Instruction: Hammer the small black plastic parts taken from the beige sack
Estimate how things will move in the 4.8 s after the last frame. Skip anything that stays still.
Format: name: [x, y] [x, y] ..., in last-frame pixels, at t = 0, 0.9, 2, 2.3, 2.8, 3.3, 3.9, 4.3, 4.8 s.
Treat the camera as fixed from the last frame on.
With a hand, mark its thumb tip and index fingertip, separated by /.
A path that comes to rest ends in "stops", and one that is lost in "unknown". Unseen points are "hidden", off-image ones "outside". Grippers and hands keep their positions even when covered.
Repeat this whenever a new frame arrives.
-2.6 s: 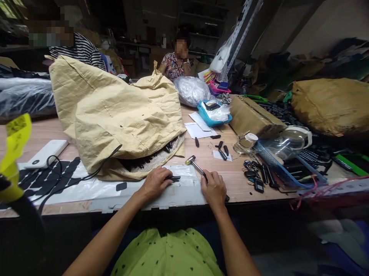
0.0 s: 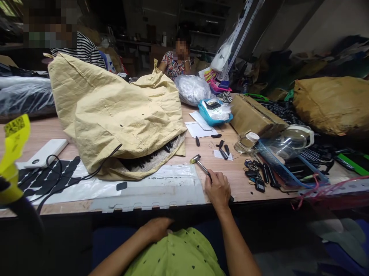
small hammer with yellow-tipped head: [206, 172] [205, 171] [186, 190] [188, 188] [206, 169] stops
small black plastic part: hidden [161, 152] [170, 179] [171, 179] [173, 181] [190, 225] hidden hidden hidden
left hand: [171, 236]/[179, 225] [164, 158]/[163, 157] [171, 183]/[171, 182] [171, 183]/[171, 181] [174, 184]/[174, 178] [184, 224]/[189, 222] [170, 231]/[179, 221] [148, 170]/[153, 170] [135, 165]/[143, 166]
right hand: [209, 176]/[206, 171] [208, 176]/[205, 170] [190, 199]/[182, 186] [193, 198]/[185, 184] [211, 177]/[204, 168] [211, 174]/[205, 165] stops

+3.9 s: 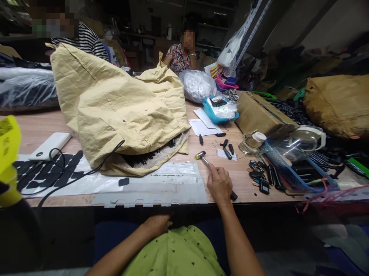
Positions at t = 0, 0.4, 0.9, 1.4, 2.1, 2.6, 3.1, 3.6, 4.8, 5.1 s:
small hammer with yellow-tipped head: [210, 167] [209, 167] [209, 167] [209, 167] [209, 168] [200, 172] [188, 183] [205, 171] stops
left hand: [171, 227]/[179, 218] [150, 166]/[155, 166] [137, 161]/[145, 162] [146, 160]/[149, 160] [171, 179]/[172, 172] [171, 177]/[173, 175] [172, 178]/[174, 176] [174, 178]/[174, 174] [183, 191]/[185, 191] [166, 142]/[166, 145]
right hand: [212, 173]/[208, 164] [212, 173]/[207, 163] [212, 173]/[207, 163] [211, 172]/[207, 163] [211, 173]/[206, 163] [202, 177]/[197, 168] [193, 190]/[185, 180] [209, 176]/[202, 169] [210, 173]/[206, 167] [209, 173]/[205, 166]

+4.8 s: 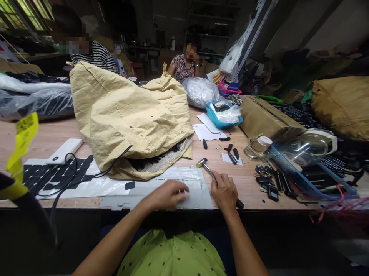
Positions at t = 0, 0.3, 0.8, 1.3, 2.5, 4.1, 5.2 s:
small black plastic part: hidden hidden hidden [170, 157] [176, 181] [176, 179] hidden
left hand: [187, 196]/[190, 196] [170, 147]/[170, 149] [177, 140]/[174, 135] [173, 157]/[174, 153] [178, 184]/[177, 182] [175, 179]/[176, 181] unknown
right hand: [215, 178]/[211, 171] [214, 178]/[210, 171] [215, 178]/[210, 171] [215, 178]/[210, 171] [211, 186]/[206, 175] [214, 172]/[209, 166] [213, 172]/[209, 166]

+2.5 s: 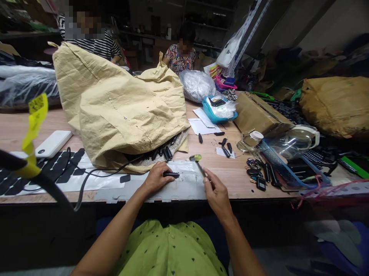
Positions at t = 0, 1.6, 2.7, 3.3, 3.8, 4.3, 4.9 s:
small hammer with yellow-tipped head: [204, 173] [205, 163] stops
small black plastic part: [168, 153] [168, 153] [168, 153] [168, 153] [168, 153] [168, 152] [170, 172]
right hand: [206, 178]/[200, 168] [208, 166]/[204, 160] stops

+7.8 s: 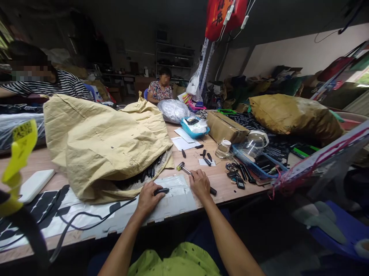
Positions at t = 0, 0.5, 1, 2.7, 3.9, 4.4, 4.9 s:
small hammer with yellow-tipped head: [191, 175] [190, 174] [181, 196] [192, 180] [191, 179] [187, 187] [181, 195]
small black plastic part: hidden hidden hidden [152, 174] [167, 192] [169, 191] [168, 189]
left hand: [162, 192]/[163, 189] [161, 191]/[161, 188] [164, 194]/[163, 192] [169, 240]/[172, 227] [167, 194]/[167, 191] stops
right hand: [191, 175]/[189, 173] [190, 174]/[188, 172] [184, 198]/[177, 189] [193, 181]/[189, 175] [191, 181]/[188, 175] [189, 189]/[183, 181] [184, 200]/[175, 190]

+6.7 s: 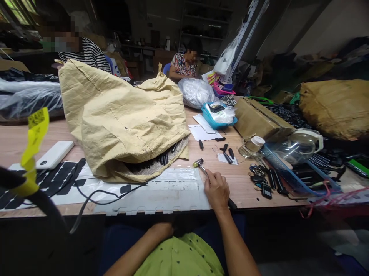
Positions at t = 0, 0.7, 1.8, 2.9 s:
small black plastic part: hidden [170, 155] [178, 179] [178, 179]
left hand: [179, 229]/[185, 217] [166, 160]/[166, 162] [175, 181]/[177, 178] [176, 182]/[177, 179]

